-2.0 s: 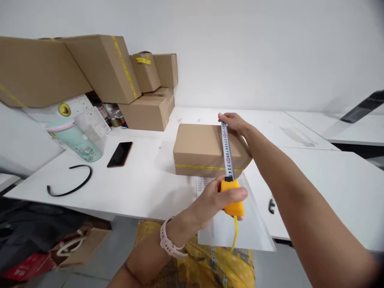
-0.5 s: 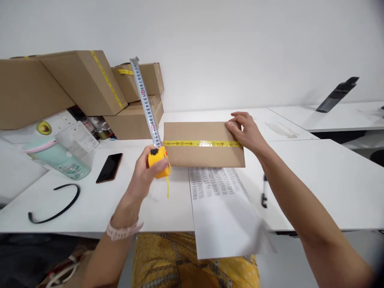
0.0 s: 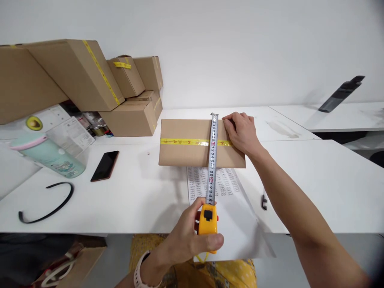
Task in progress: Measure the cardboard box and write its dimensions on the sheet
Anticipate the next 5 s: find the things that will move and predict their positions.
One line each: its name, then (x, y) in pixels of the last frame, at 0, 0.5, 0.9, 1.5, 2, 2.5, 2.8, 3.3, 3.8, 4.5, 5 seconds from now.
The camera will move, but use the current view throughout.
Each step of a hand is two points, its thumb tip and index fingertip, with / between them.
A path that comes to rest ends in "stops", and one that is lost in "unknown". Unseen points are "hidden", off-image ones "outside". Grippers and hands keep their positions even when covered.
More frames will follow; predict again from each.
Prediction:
cardboard box with yellow tape: (202, 143) (202, 143) (202, 143) (201, 144) (196, 152) (195, 153) (195, 153) (195, 153) (195, 153) (212, 146) (212, 146)
yellow tape measure: (208, 226) (212, 224) (214, 225) (216, 225) (205, 250) (211, 278) (218, 286) (193, 223) (155, 193) (147, 188) (147, 188)
white sheet of paper with writing: (228, 208) (228, 208) (228, 208) (228, 208) (228, 208) (228, 208) (228, 208) (228, 208) (228, 208) (223, 197) (224, 190)
left hand: (226, 241)/(217, 210) (228, 245)/(216, 215) (231, 246)/(218, 218) (233, 247)/(220, 219) (218, 281)/(210, 233) outside/(216, 267) outside/(219, 256) (199, 234)/(194, 201) (160, 194)/(155, 181) (201, 168)/(185, 152) (235, 205)/(240, 202)
right hand: (227, 120)/(222, 124) (227, 122)/(213, 121) (227, 123)/(214, 121) (227, 123)/(215, 123) (218, 136)/(218, 129) (268, 151)/(241, 144) (255, 173)/(248, 170) (225, 201)/(220, 193) (227, 199)/(229, 185) (228, 204)/(230, 188) (253, 197)/(253, 191)

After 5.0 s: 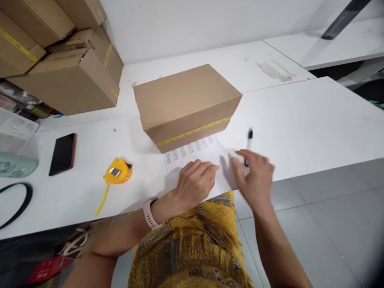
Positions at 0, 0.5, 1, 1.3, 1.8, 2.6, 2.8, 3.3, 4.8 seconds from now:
pen with black cap: (249, 145) (256, 147) (239, 141) (237, 131) stops
white sheet of paper with writing: (198, 160) (202, 168) stops
left hand: (213, 171)/(219, 167) (221, 172)/(216, 154) stops
right hand: (233, 158)/(234, 151) (254, 141)/(246, 137) (227, 130)/(215, 135) (211, 136)/(216, 139) (211, 135)/(219, 141) stops

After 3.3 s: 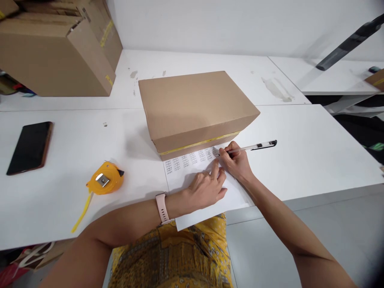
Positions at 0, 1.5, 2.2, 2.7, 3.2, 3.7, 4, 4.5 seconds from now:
pen with black cap: (248, 149) (248, 148) (248, 149) (249, 147) (250, 147) (250, 147) (250, 147) (272, 149)
right hand: (219, 149)/(227, 155) (220, 149)/(227, 156) (221, 149)/(227, 155) (220, 149)/(228, 156) (221, 149)/(229, 155) (222, 149)/(229, 155) (222, 148)/(229, 155) (240, 142)/(243, 148)

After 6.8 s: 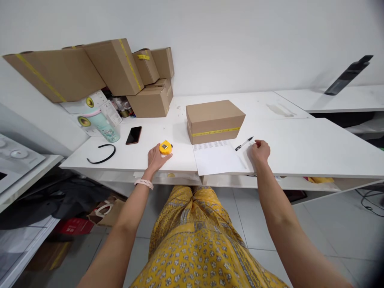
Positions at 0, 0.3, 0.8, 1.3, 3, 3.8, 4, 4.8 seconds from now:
cardboard box with yellow tape: (214, 122) (214, 122) (214, 122) (212, 120) (202, 124) stops
yellow tape measure: (166, 147) (166, 147) (168, 138) (177, 115) (163, 118) (162, 125) (161, 125) (192, 161)
left hand: (171, 154)/(160, 144) (172, 153)/(161, 144) (168, 133)/(171, 136) (173, 110)/(179, 111) (165, 111)/(167, 121) (165, 116)/(168, 125) (165, 117)/(168, 127) (199, 159)/(204, 154)
right hand: (255, 145)/(254, 142) (254, 145)/(253, 142) (255, 134)/(254, 132) (235, 108)/(235, 113) (231, 112)/(235, 117) (223, 113)/(226, 115) (223, 114)/(227, 116) (211, 101)/(213, 106)

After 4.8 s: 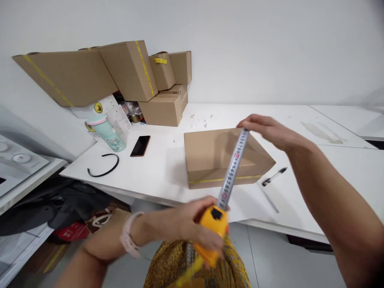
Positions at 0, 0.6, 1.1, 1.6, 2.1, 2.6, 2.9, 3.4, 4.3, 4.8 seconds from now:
cardboard box with yellow tape: (224, 158) (224, 158) (224, 158) (222, 154) (227, 148) (226, 152) (225, 152) (225, 153) (227, 159) (225, 135)
yellow tape measure: (212, 232) (254, 200) (238, 205) (186, 181) (187, 167) (230, 232) (235, 236) (236, 236) (170, 195) (187, 160)
left hand: (229, 247)/(229, 212) (266, 191)/(254, 187) (254, 207)/(242, 189) (195, 182)/(187, 167) (199, 169)/(194, 151) (248, 251)/(243, 214) (252, 257)/(245, 218) (256, 262)/(244, 220) (176, 199)/(174, 174) (197, 165)/(191, 151)
right hand: (241, 125)/(242, 130) (220, 132)/(224, 134) (232, 116)/(233, 121) (260, 157)/(255, 145) (250, 122)/(244, 128) (251, 131)/(234, 123) (247, 133)/(228, 125) (246, 133)/(229, 125) (259, 138)/(261, 130) (260, 134)/(265, 125)

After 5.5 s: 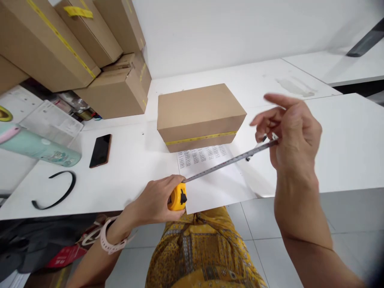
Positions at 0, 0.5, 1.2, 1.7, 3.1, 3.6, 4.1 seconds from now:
yellow tape measure: (178, 197) (186, 195) (178, 112) (174, 112) stops
pen with black cap: (256, 150) (256, 150) (249, 149) (276, 150) (204, 160) stops
left hand: (178, 206)/(186, 184) (187, 208)/(194, 176) (183, 118)/(180, 103) (191, 209)/(191, 178) (197, 203)/(194, 179) stops
right hand: (294, 101)/(262, 102) (255, 165)/(249, 177) (246, 142)/(255, 138) (277, 152)/(278, 145) (188, 164)/(194, 167) stops

